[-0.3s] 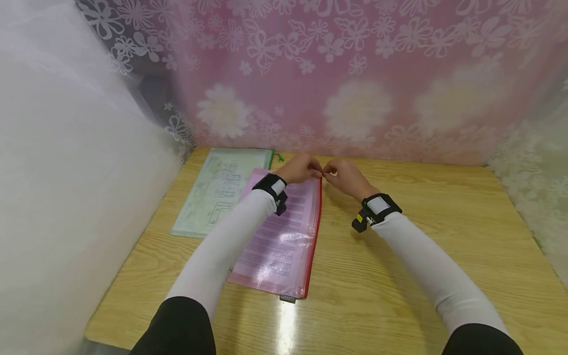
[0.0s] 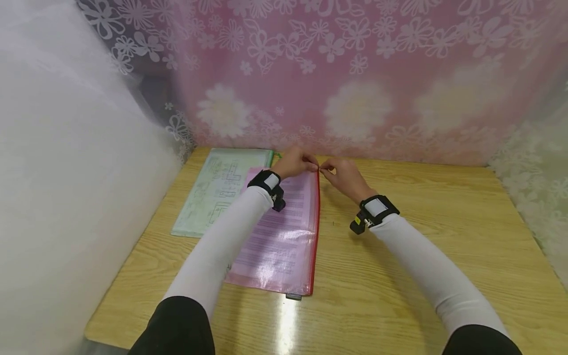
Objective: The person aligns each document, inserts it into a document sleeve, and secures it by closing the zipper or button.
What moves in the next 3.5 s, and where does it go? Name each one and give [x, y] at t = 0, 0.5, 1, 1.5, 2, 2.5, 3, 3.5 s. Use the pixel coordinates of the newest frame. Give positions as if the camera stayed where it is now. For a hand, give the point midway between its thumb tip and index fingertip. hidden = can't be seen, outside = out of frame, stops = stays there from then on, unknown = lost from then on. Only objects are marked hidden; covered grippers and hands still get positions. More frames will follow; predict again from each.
left hand: [322, 168] [319, 165] [303, 151] [302, 149] [305, 146] [310, 151] [289, 176] [246, 229]
right hand: [324, 171] [322, 176] [320, 209] [328, 240] [335, 269] [336, 272] [332, 271] [329, 255]

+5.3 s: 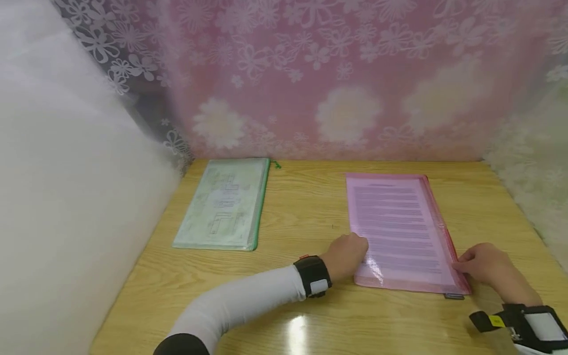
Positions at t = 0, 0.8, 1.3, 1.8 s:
pink document sleeve with red zipper: [399, 230] [440, 216] [446, 211] hidden
left hand: [363, 255] [403, 245] [408, 245] unknown

